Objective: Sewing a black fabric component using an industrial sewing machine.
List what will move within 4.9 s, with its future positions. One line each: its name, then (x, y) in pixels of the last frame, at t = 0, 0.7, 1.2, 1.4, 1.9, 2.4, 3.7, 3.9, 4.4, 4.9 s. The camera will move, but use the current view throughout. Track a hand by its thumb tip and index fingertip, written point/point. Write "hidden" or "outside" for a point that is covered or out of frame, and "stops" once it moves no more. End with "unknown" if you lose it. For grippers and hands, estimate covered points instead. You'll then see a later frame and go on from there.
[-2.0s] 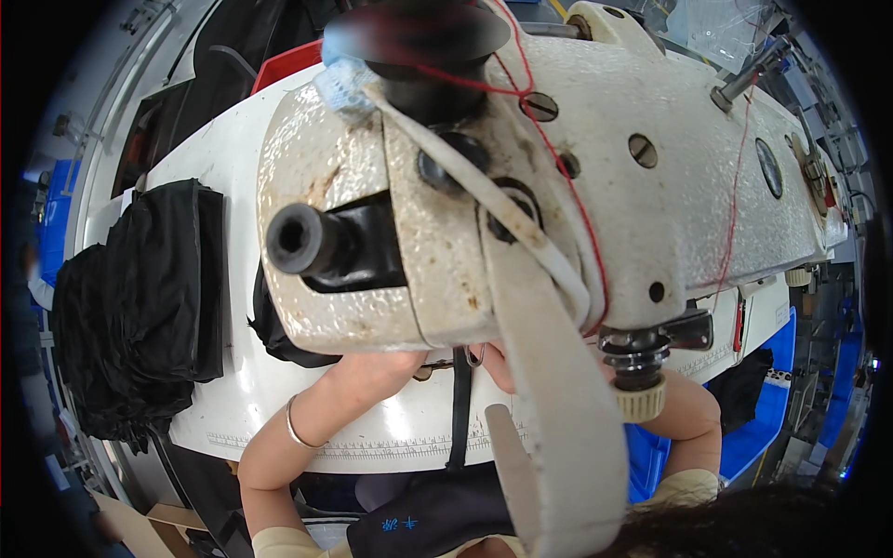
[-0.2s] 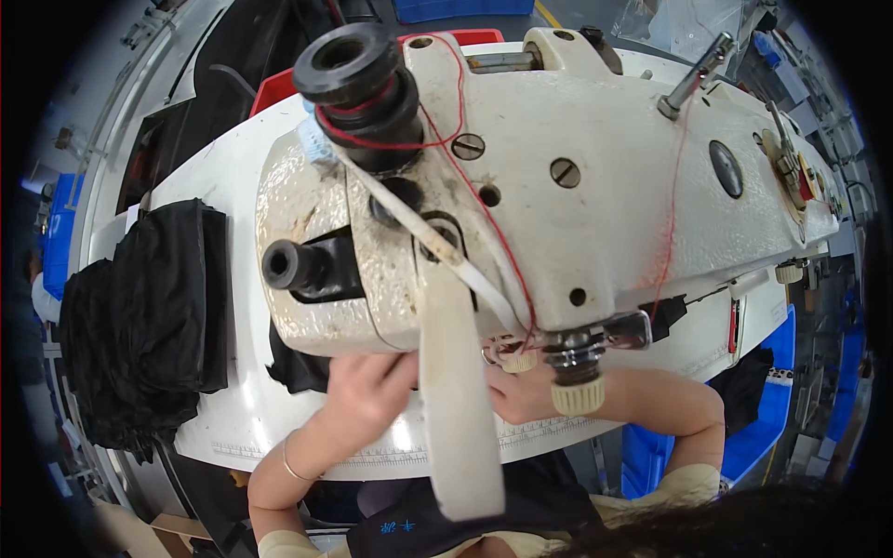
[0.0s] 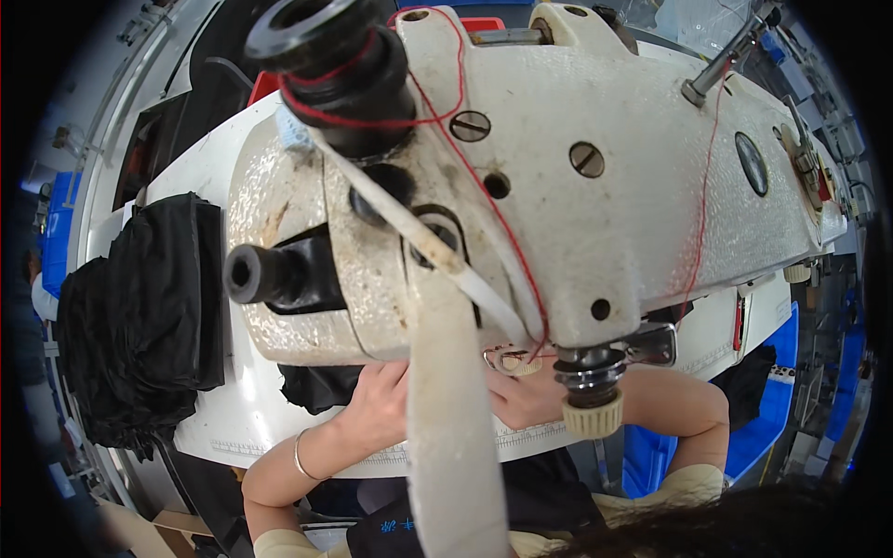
black zippered fabric pouch: (321, 385) (305, 350) (392, 362) (393, 355) (388, 361) (375, 380) hidden hidden hidden hidden
narrow black fabric strip: hidden hidden (460, 379) (463, 379) (471, 402) (472, 409) hidden hidden hidden hidden
left hand: (423, 379)/(436, 353) (430, 327)/(437, 317) (426, 468)/(436, 455) (419, 458)/(442, 439) (443, 452)/(459, 435) (446, 450)/(460, 428) (417, 368)/(432, 350) (413, 369)/(425, 351) (423, 358)/(440, 346) (427, 361)/(444, 348)
right hand: (490, 388)/(476, 371) (502, 363)/(502, 356) (495, 446)/(477, 437) (497, 450)/(485, 440) (500, 446)/(489, 433) (506, 455)/(493, 437) (495, 359)/(492, 347) (494, 360)/(489, 347) stops

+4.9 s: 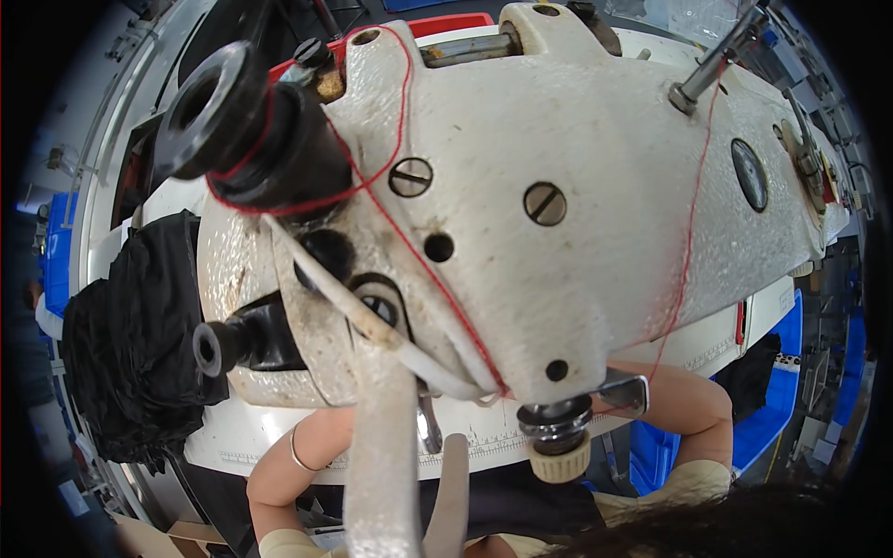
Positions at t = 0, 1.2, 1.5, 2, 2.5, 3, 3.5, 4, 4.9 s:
black zippered fabric pouch: hidden (303, 238) (328, 226) (380, 408) (697, 423) (665, 375) (692, 428) stops
black zippered fabric pouch: (159, 307) (159, 307) (159, 307) (159, 307) (159, 307) (159, 307) (159, 307) (170, 319) (297, 384)
left hand: (425, 368)/(442, 355) (413, 334)/(422, 316) (412, 321)/(426, 298) (520, 523)/(492, 518) (461, 443)/(477, 430) (469, 423)/(486, 412) (346, 458)/(350, 454) (177, 361)/(151, 331) (377, 394)/(353, 377)
right hand: (491, 359)/(483, 348) (501, 362)/(493, 349) (494, 341)/(482, 327) (416, 432)/(394, 408) (741, 451)/(761, 424) (634, 389)/(660, 371) (563, 455)/(557, 456) (184, 310)/(199, 318) (344, 488)/(320, 470)

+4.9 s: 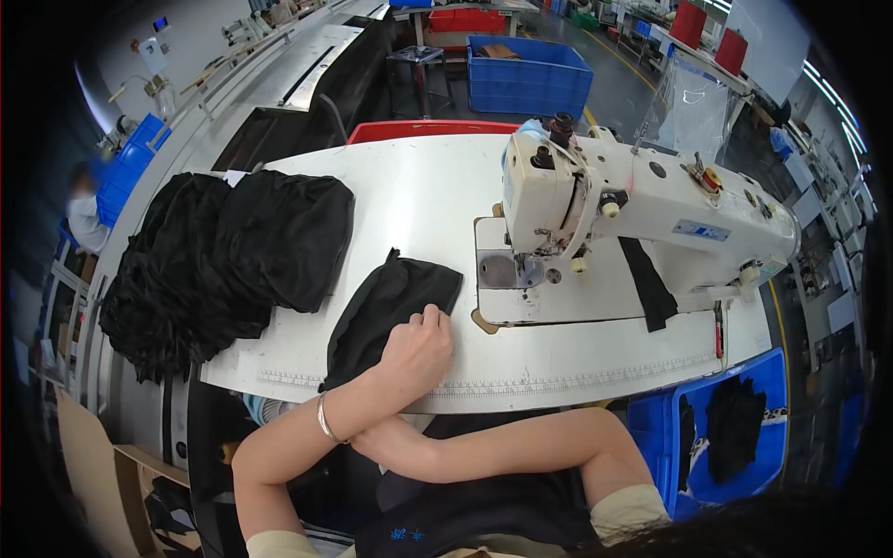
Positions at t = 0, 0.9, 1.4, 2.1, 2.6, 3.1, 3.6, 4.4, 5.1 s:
black zippered fabric pouch: (388, 318) (465, 330) (452, 314) (476, 292) stops
narrow black fabric strip: hidden hidden hidden hidden (644, 309) (717, 357) (517, 418) (516, 411) (515, 453)
left hand: (449, 346)/(436, 326) (491, 274)/(484, 256) (474, 263)/(486, 241) (485, 317)/(499, 303) (616, 264)/(618, 246) (637, 249)/(634, 240) (487, 433)/(496, 415) (507, 412)/(509, 400) (494, 487)/(496, 476)
right hand: (375, 439)/(360, 414) (509, 384)/(488, 356) (521, 345)/(507, 325) (617, 250)/(618, 244) (627, 237)/(630, 230) (731, 355)/(728, 321) (569, 424)/(553, 403) (525, 418)/(526, 403) (533, 472)/(530, 446)

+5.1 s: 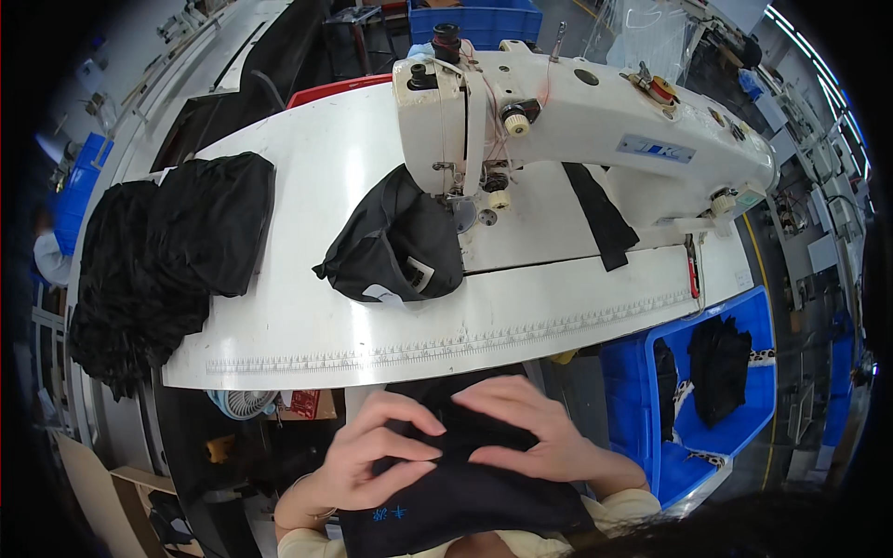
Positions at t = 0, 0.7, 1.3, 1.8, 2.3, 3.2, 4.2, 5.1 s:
black zippered fabric pouch: (396, 244) (391, 246) (332, 249) (300, 253) hidden hidden (306, 249) (332, 244)
narrow black fabric strip: (453, 425) (492, 347) (472, 339) hidden hidden hidden (462, 329) (462, 313)
left hand: (430, 466)/(428, 456) (470, 308)/(467, 277) (429, 276)/(436, 267) (421, 291)/(435, 266) (418, 294)/(436, 264) (413, 289)/(438, 261) (423, 295)/(442, 265) (419, 282)/(432, 256)
right hand: (478, 445)/(470, 417) (504, 360)/(493, 337) (486, 278)/(487, 272) (494, 291)/(492, 286) (479, 307)/(473, 304) (481, 309)/(473, 298) (470, 297)/(464, 279) (499, 270)/(497, 262)

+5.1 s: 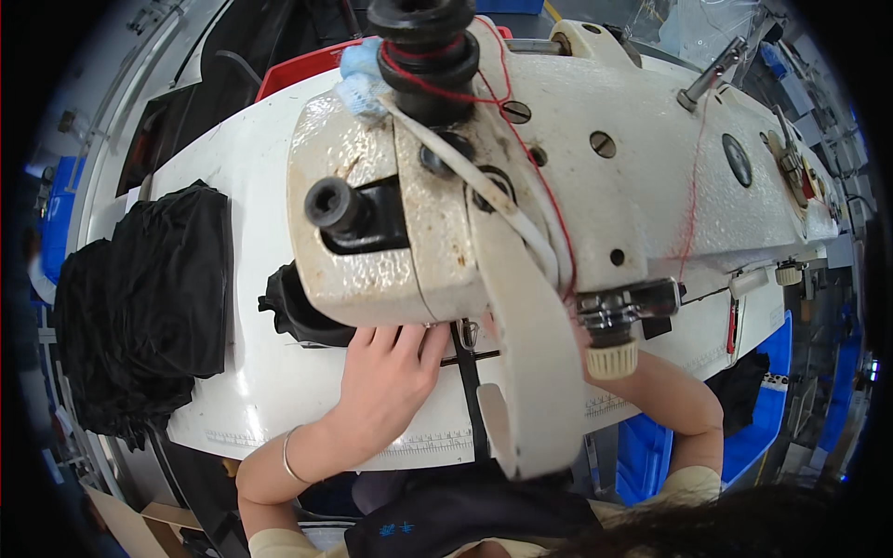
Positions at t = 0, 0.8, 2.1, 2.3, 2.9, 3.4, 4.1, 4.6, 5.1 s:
black zippered fabric pouch: (307, 314) (316, 353) (349, 321) (386, 360) (387, 357) (370, 351) (403, 361) stops
narrow black fabric strip: (472, 391) hidden (468, 395) (465, 385) (473, 369) (467, 383) stops
left hand: (419, 359)/(433, 327) (427, 364)/(438, 340) (406, 378)/(416, 361) (416, 466)/(420, 459) (404, 454)/(422, 432) (351, 436)/(371, 416) (445, 462)/(461, 442) (426, 464)/(454, 445) (448, 462)/(464, 440)
right hand: (517, 332)/(515, 325) (499, 378)/(480, 356) (496, 407)/(470, 396) (489, 472)/(468, 468) (490, 465)/(479, 444) (502, 481)/(485, 460) stops

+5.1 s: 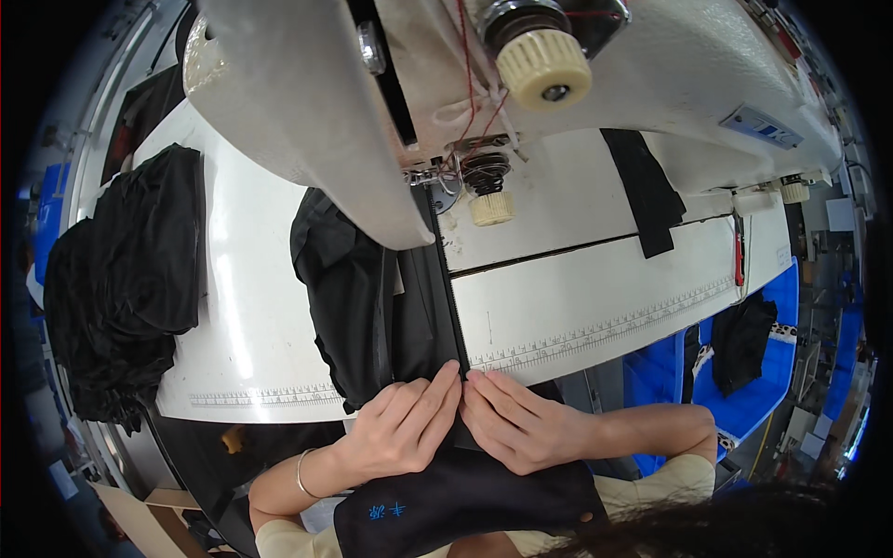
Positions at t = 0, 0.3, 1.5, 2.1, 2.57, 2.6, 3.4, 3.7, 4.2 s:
black zippered fabric pouch: (374, 300) (375, 300) hidden hidden hidden hidden (314, 292) (273, 303) (285, 308)
narrow black fabric strip: (451, 307) (452, 307) (523, 362) (523, 366) (526, 351) (522, 354) (410, 432) (424, 338) (428, 346)
left hand: (432, 406)/(447, 379) (433, 406)/(448, 378) (382, 275)/(399, 256) (383, 279)/(398, 253) (389, 292)/(414, 262) (389, 288)/(417, 256) (390, 347)/(408, 302) (317, 299)/(311, 270) (396, 284)/(378, 224)
right hand: (491, 428)/(478, 402) (492, 430)/(478, 401) (490, 300)/(489, 295) (484, 304)/(494, 300) (475, 245)/(471, 224) (470, 265)/(463, 241) (446, 417)/(415, 409) (386, 290)/(389, 283) (412, 272)/(400, 260)

